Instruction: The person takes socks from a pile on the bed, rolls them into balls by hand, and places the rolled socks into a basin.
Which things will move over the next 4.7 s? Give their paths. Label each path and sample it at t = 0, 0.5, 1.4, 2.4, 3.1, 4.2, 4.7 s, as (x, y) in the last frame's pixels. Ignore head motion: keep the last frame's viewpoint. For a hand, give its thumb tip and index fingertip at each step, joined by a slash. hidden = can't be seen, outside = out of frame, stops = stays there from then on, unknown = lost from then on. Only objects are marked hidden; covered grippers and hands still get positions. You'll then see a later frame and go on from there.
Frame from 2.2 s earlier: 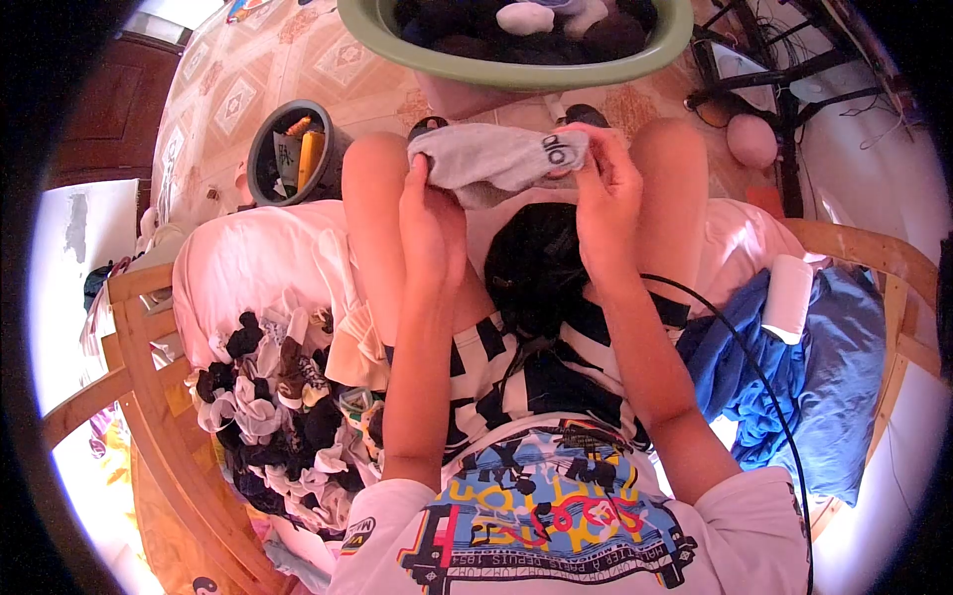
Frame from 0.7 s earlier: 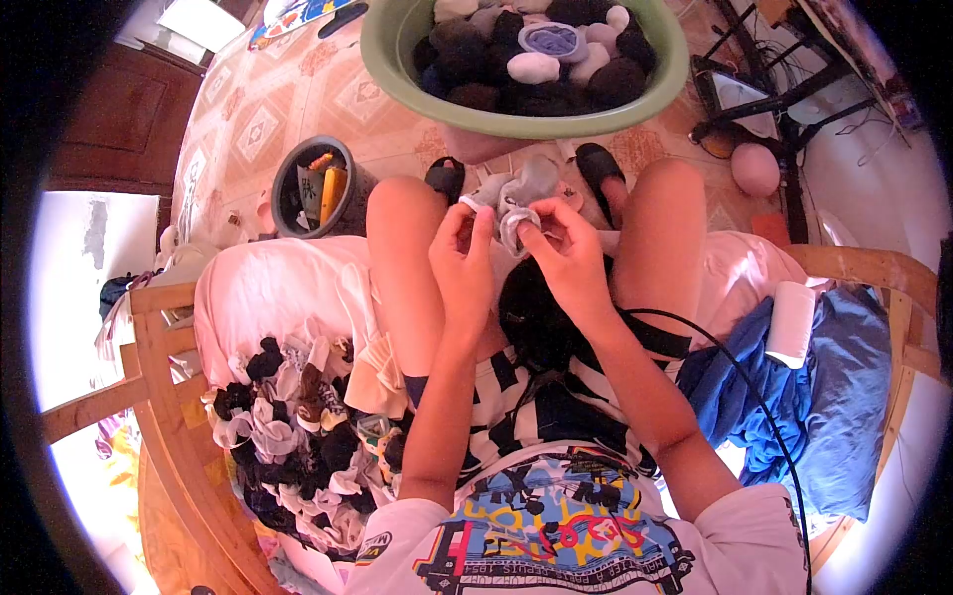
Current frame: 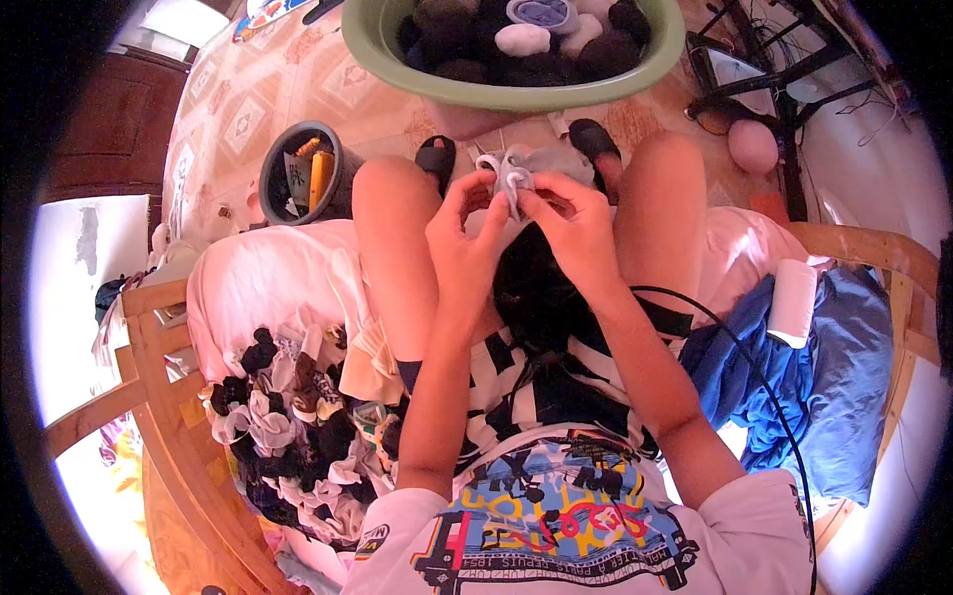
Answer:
grey socks with black lettering: (514, 178) (500, 185) (493, 196) (485, 189) (500, 183) (504, 186) (494, 191)
left hand: (495, 194)/(492, 180) (468, 193)/(472, 173) (457, 185)/(487, 172) (512, 204)/(487, 178) (507, 198)/(485, 185) (469, 187)/(480, 166) (510, 207)/(480, 170)
right hand: (519, 197)/(517, 188) (530, 195)/(520, 186) (528, 183)/(522, 191) (522, 201)/(527, 185) (523, 197)/(529, 177) (541, 176)/(530, 174) (526, 193)/(525, 178)

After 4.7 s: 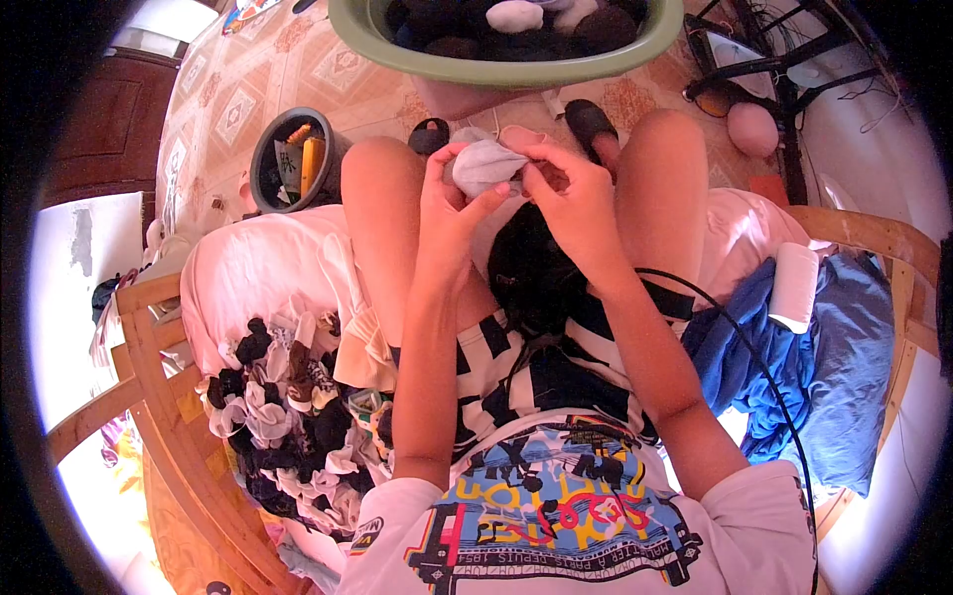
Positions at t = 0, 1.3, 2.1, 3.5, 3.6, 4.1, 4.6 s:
grey socks with black lettering: (485, 168) (494, 165) (498, 186) (483, 171) (495, 177) (494, 179) (506, 165)
left hand: (502, 184)/(471, 146) (487, 180)/(471, 159) (468, 173)/(500, 155) (446, 160)/(473, 154) (454, 161)/(482, 164) (452, 161)/(471, 152) (482, 170)/(458, 154)
right hand: (519, 169)/(518, 154) (528, 177)/(528, 151) (528, 173)/(536, 167) (508, 176)/(507, 161) (516, 175)/(513, 158) (530, 173)/(518, 156) (534, 162)/(538, 146)

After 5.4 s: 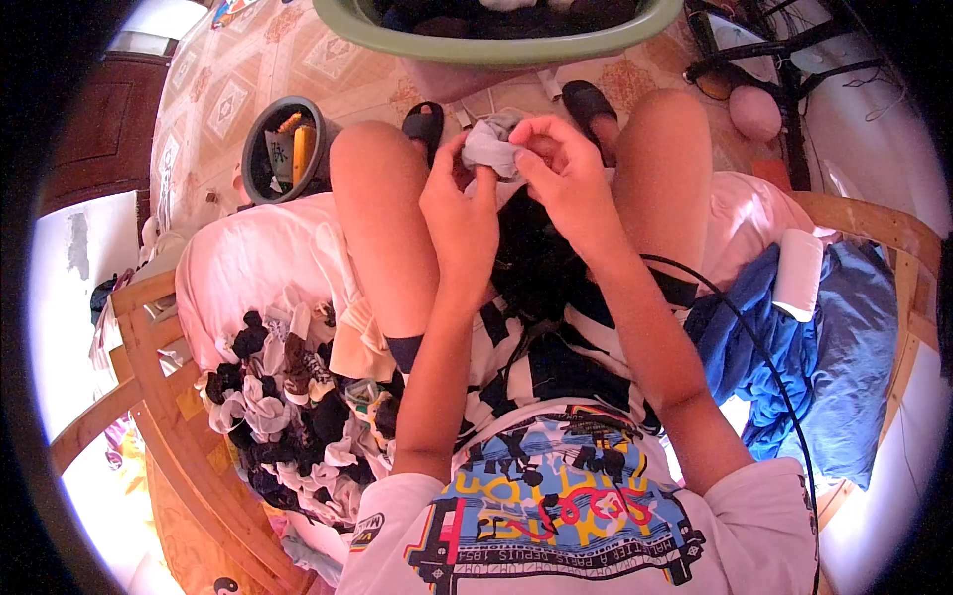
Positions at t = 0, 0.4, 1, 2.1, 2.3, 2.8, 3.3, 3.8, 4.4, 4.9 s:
grey socks with black lettering: (493, 147) (495, 171) (504, 190) (462, 184) (464, 181) (491, 146) (492, 148) (493, 163) (485, 158) (499, 144)
left hand: (489, 158)/(472, 135) (463, 157)/(486, 142) (466, 160)/(482, 145) (424, 151)/(447, 147) (422, 150)/(451, 141) (504, 158)/(473, 130) (512, 160)/(471, 135) (462, 144)/(488, 146) (508, 157)/(469, 136) (499, 163)/(474, 131)
right hand: (517, 154)/(516, 140) (519, 146)/(529, 147) (526, 135)/(504, 132) (490, 178)/(483, 167) (492, 184)/(484, 169) (524, 154)/(530, 134) (521, 161)/(528, 138) (520, 165)/(509, 153) (508, 161)/(505, 131) (517, 144)/(510, 117)

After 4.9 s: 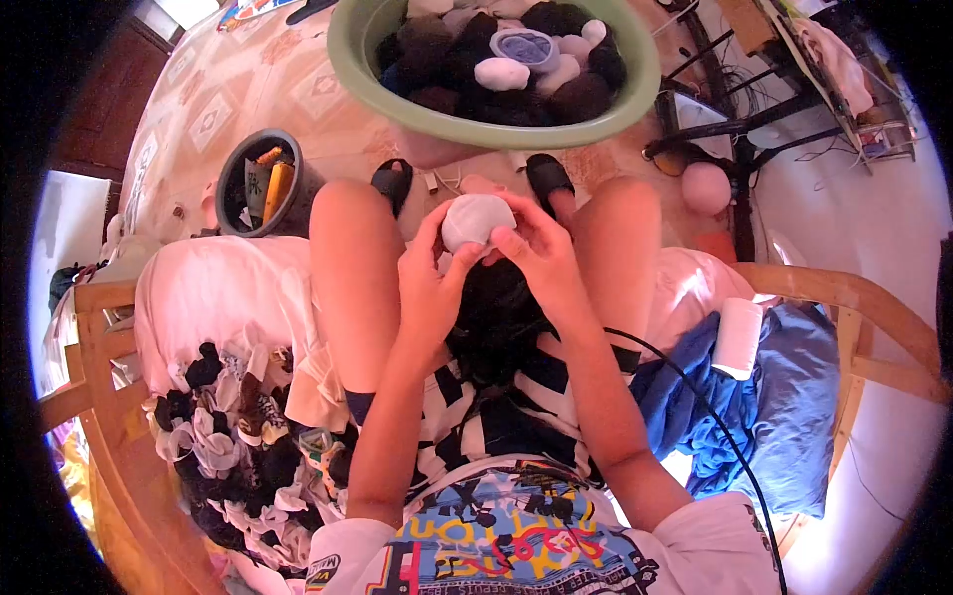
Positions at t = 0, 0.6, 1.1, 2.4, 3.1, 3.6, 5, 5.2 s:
grey socks with black lettering: (478, 225) (478, 226) (524, 188) (549, 75) stops
white and yellow socks: hidden hidden hidden hidden hidden hidden (354, 326) (392, 295)
left hand: (476, 242)/(457, 209) (458, 228)/(482, 216) (463, 225)/(463, 215) (443, 216)/(463, 244) (429, 226)/(449, 258) (310, 406)/(309, 408) (312, 328)/(341, 307) (344, 291)/(386, 279)
right hand: (496, 228)/(491, 201) (515, 217)/(495, 224) (536, 191)/(543, 169) (486, 201)/(483, 211) (491, 207)/(497, 194) (489, 206)/(490, 210) outside outside

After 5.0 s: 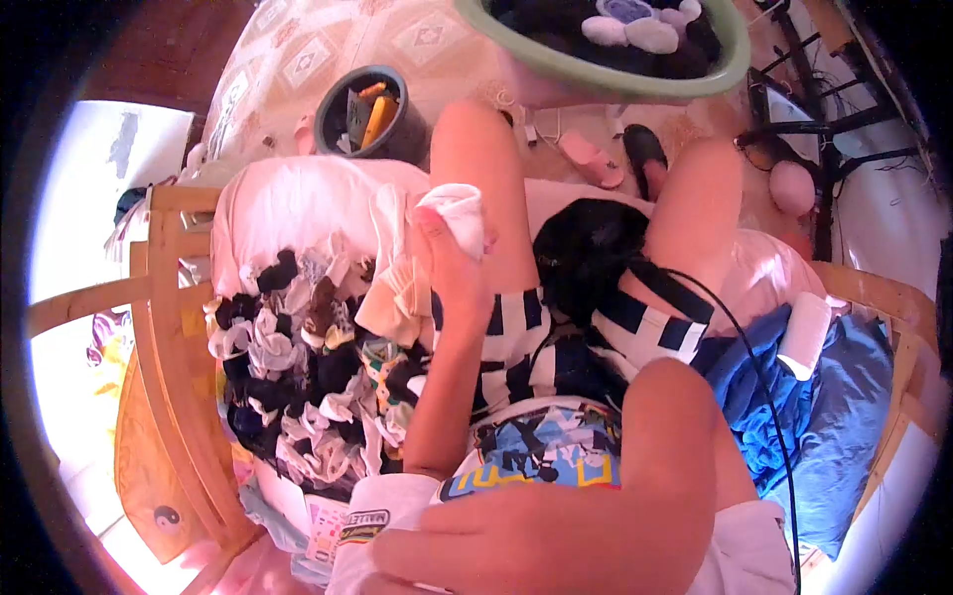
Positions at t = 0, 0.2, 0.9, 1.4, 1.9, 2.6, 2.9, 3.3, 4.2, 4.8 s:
white and yellow socks: (456, 217) (499, 191) (584, 208) (586, 191) (559, 209) (573, 179) (584, 185) (578, 181) (586, 186) (600, 193)
left hand: (415, 210)/(445, 200) (455, 178)/(495, 178) (556, 182)/(552, 168) (565, 185)/(576, 179) (532, 184)/(558, 175) (554, 173)/(560, 166) (532, 166)/(539, 159) (495, 168)/(508, 159) (558, 182)/(547, 171) (589, 202)/(586, 188)
right hand: outside (476, 575)/(426, 566) (596, 205)/(591, 195) (618, 192)/(611, 185) (601, 183)/(588, 184) (584, 196)/(603, 162) (640, 192)/(628, 179) (657, 195)/(644, 184) (608, 204)/(631, 176) (606, 202)/(619, 182)

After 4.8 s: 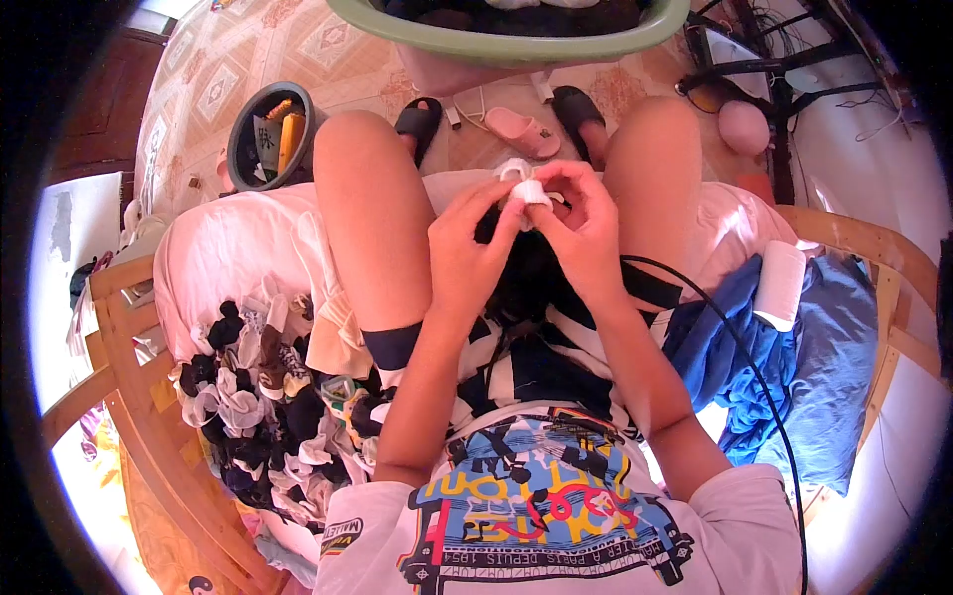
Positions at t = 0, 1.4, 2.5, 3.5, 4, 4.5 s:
white and yellow socks: (523, 190) (493, 188) (487, 184) (509, 169) (516, 184) (504, 210)
left hand: (512, 203)/(505, 187) (455, 186)/(465, 172) (496, 218)/(465, 175) (509, 202)/(494, 185) (485, 192)/(483, 171) (468, 185)/(496, 177)
right hand: (530, 201)/(543, 174) (526, 197)/(519, 188) (512, 213)/(520, 177) (523, 207)/(540, 171) (551, 191)/(562, 181) (544, 199)/(538, 189)

